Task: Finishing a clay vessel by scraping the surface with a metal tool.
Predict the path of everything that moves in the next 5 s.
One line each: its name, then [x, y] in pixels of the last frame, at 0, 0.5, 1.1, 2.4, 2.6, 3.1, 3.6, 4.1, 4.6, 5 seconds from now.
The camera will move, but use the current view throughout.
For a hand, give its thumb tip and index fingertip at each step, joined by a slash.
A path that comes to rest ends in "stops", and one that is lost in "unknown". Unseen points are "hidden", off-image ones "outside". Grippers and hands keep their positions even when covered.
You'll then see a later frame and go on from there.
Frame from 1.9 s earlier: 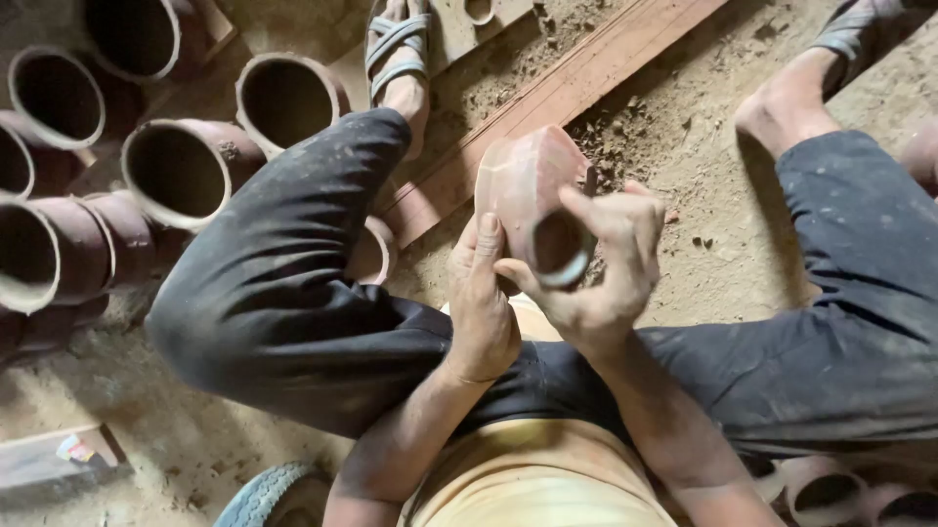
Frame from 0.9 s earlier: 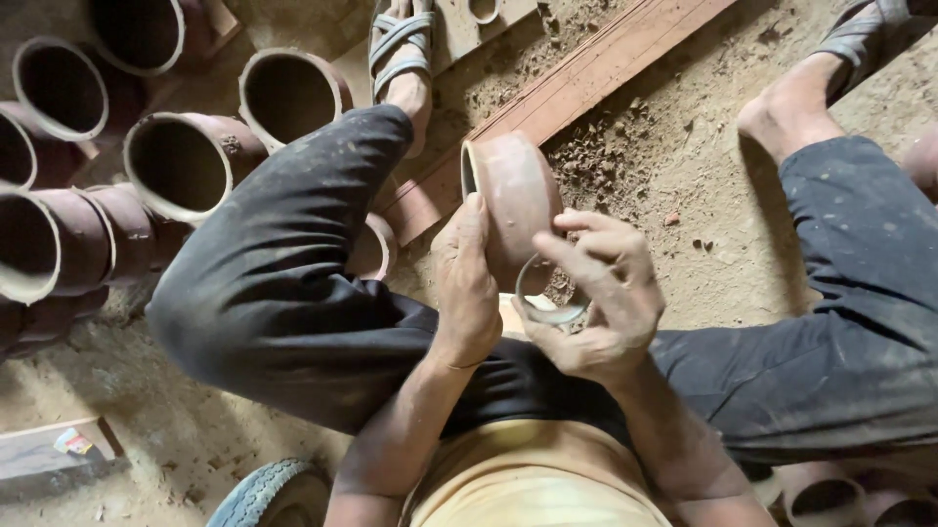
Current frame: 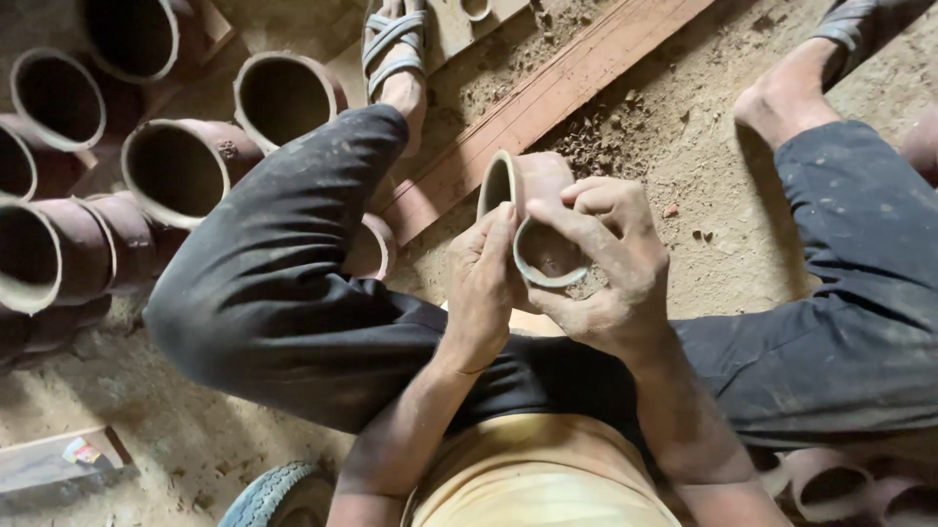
reddish clay bowl: [528, 208] [580, 232] [673, 255] [551, 217] [550, 215] [542, 212] [529, 214] [534, 230] [544, 235] [617, 273]
metal ring scraper: [553, 250] [659, 171] [788, 181] [600, 243] [594, 261] [588, 261] [580, 291] [585, 304] [591, 335] [652, 287]
left hand: [505, 210]/[536, 236] [585, 304]/[564, 307] [629, 295]/[630, 320] [536, 242]/[567, 267] [530, 236]/[554, 269] [526, 228]/[559, 247] [513, 225]/[533, 270] [521, 230]/[543, 273] [514, 221]/[549, 252] [622, 372]/[618, 348]
right hand: [526, 282]/[541, 207] [653, 185]/[652, 166] [789, 201]/[777, 141] [555, 250]/[614, 193] [556, 257]/[600, 203] [550, 263]/[599, 207] [539, 287]/[591, 240] [532, 317]/[574, 258] [553, 325]/[575, 280] [648, 257]/[617, 187]

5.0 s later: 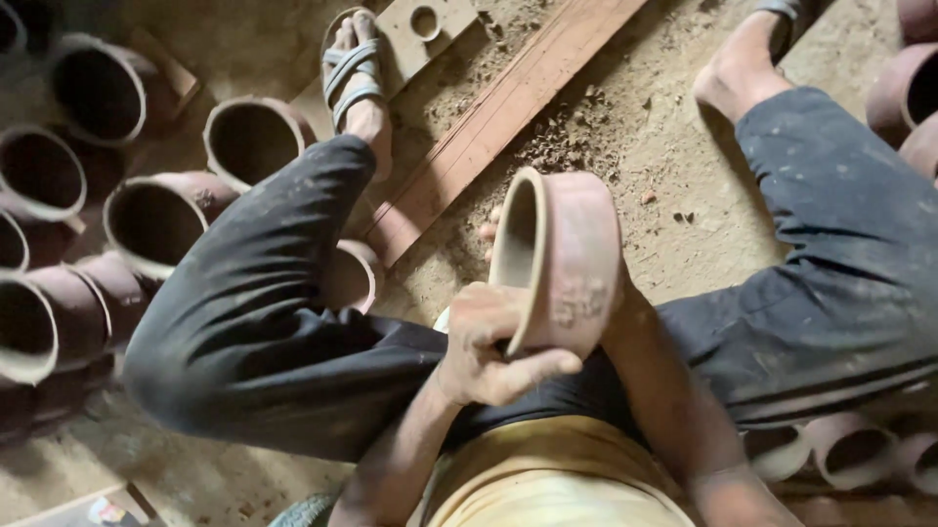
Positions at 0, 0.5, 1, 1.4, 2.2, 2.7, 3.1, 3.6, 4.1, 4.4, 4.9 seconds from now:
reddish clay bowl: [557, 261] [574, 262] [544, 261] [544, 262] [553, 272] [561, 277] [555, 278] [551, 260] [543, 240] [541, 242] [553, 265]
metal ring scraper: [591, 270] [658, 194] [562, 279] [565, 282] [606, 330] [606, 325] [600, 324] [618, 269] [556, 287] [605, 315] [604, 344]
left hand: [574, 358]/[571, 335] [527, 263]/[544, 299] [509, 261]/[534, 296] [511, 265]/[526, 299] [508, 257]/[521, 294] [503, 250]/[523, 297] [495, 240]/[525, 283] [477, 246]/[501, 303] [496, 246]/[527, 263] [491, 238]/[515, 260] [504, 250]/[529, 285]
right hand: [583, 240]/[545, 176] [657, 219]/[671, 161] [507, 296]/[555, 230] [515, 290]/[553, 232] [548, 330]/[579, 272] [548, 321]/[598, 272] [546, 315]/[589, 275] [572, 304]/[641, 223] [523, 301]/[543, 239] [550, 312]/[590, 258] [568, 327]/[587, 279]

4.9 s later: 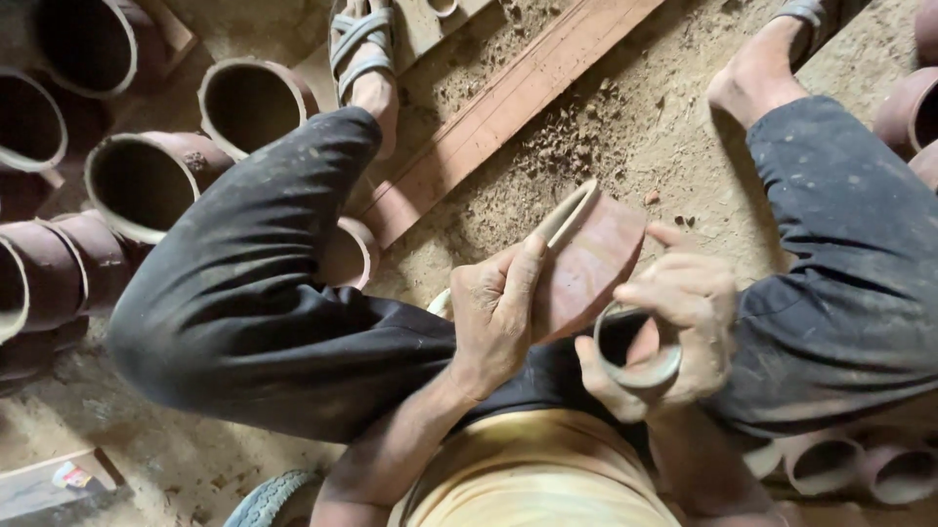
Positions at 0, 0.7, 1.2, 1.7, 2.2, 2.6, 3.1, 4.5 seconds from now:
reddish clay bowl: [580, 261] [628, 278] [548, 254] [553, 255] [555, 256] [562, 258] [542, 278] [529, 265]
metal ring scraper: [638, 344] [751, 199] [628, 347] [605, 339] [620, 347] [607, 338] [629, 303] [584, 341]
left hand: [532, 241]/[553, 279] [604, 319]/[596, 319] [462, 253]/[494, 204] [476, 263]/[518, 219] [485, 269]/[518, 217] [516, 293]/[539, 230] [577, 376]/[568, 328] [482, 306]/[513, 252]
right hand: [599, 324]/[625, 276] [721, 237]/[755, 166] [598, 364]/[643, 309] [564, 350]/[611, 304] [590, 354]/[627, 309] [565, 339]/[614, 299] [641, 316]/[621, 276] [546, 350]/[587, 307]

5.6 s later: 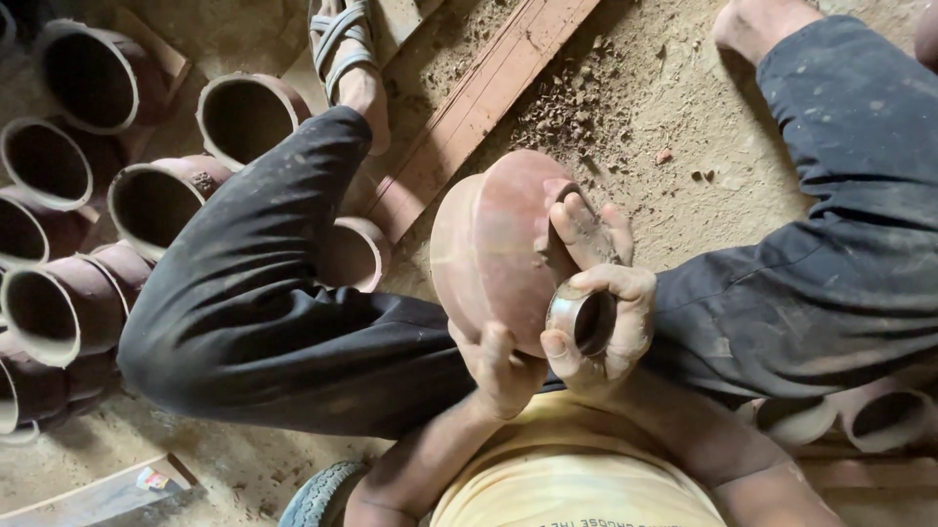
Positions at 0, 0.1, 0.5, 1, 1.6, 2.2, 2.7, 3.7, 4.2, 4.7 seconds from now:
reddish clay bowl: [510, 252] [510, 257] [519, 281] [506, 236] [503, 246] [501, 234] [508, 233] [511, 239] stops
metal ring scraper: [580, 318] [581, 307] [572, 307] [563, 307] [561, 281] [647, 235] [567, 309] [586, 317] [564, 310] [580, 324]
left hand: [493, 326]/[504, 257] [515, 348]/[519, 287] [490, 317]/[504, 272] [424, 234]/[466, 197] [499, 303]/[501, 270] [419, 255]/[451, 211] [430, 261]/[472, 213] [445, 278]/[471, 223] [473, 309]/[482, 237] [458, 296]/[469, 204]
right hand: [543, 331]/[578, 280] [550, 331]/[579, 274] [614, 197]/[562, 214] [523, 315]/[558, 267] [533, 286]/[566, 254] [631, 248]/[648, 201] [526, 335]/[565, 272] [558, 345]/[580, 282] [535, 320]/[566, 269] [553, 331]/[580, 282]

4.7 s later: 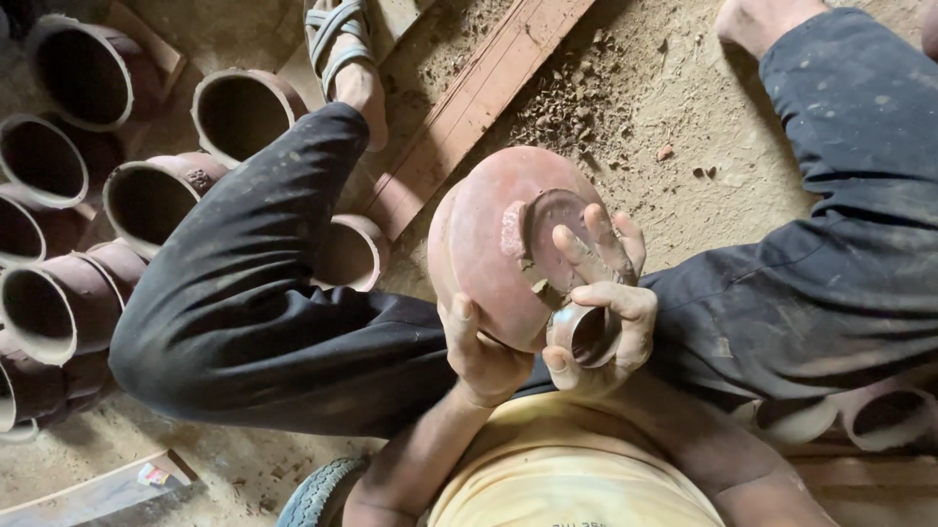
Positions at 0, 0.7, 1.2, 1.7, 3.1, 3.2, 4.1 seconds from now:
reddish clay bowl: [516, 246] [505, 271] [492, 231] [530, 245] stops
metal ring scraper: [585, 332] [579, 266] [591, 294] [584, 324] [597, 333] [598, 333] [595, 323]
left hand: [458, 302]/[472, 204] [571, 329]/[555, 283] [403, 227]/[451, 189] [456, 256]/[496, 210] [472, 285]/[503, 212] [480, 295]/[502, 217] [460, 275]/[502, 215]
right hand: [557, 339]/[586, 289] [567, 321]/[570, 261] [572, 314]/[591, 248] [546, 334]/[586, 283] [550, 339]/[596, 297] [555, 337]/[601, 294] [554, 335]/[597, 286]

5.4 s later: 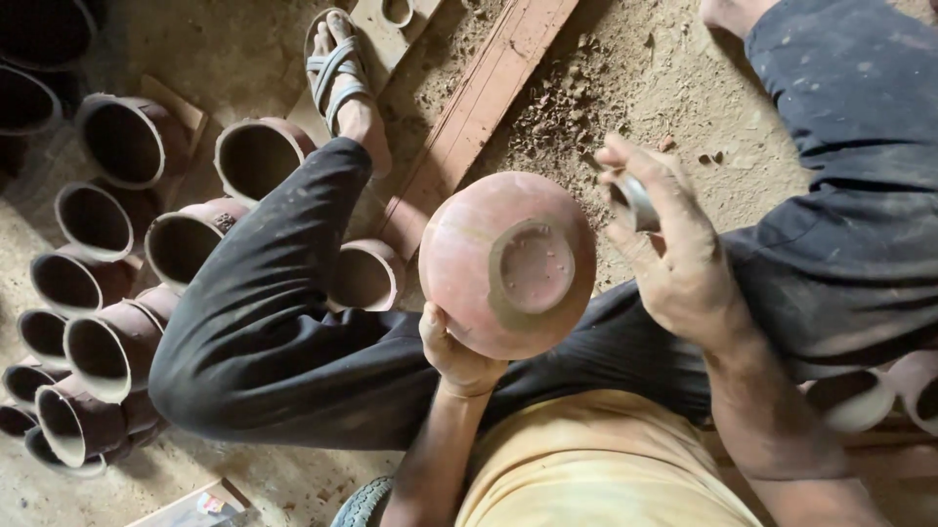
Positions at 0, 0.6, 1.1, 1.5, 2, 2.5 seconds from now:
reddish clay bowl: [507, 265] [491, 250] [491, 252] [504, 252] [511, 259] [521, 259]
metal ring scraper: [635, 203] [526, 305] [499, 266] [541, 292] [562, 321] [619, 293]
left hand: [426, 306]/[466, 246] [438, 292]/[461, 237] [432, 273]/[466, 221] [446, 255]/[479, 210] [439, 254]/[472, 212] [427, 255]/[477, 219]
right hand: [611, 217]/[612, 149] [481, 328]/[516, 254] [462, 318]/[499, 219] [503, 336]/[544, 243] [515, 364]/[558, 286] [575, 347]/[607, 271]

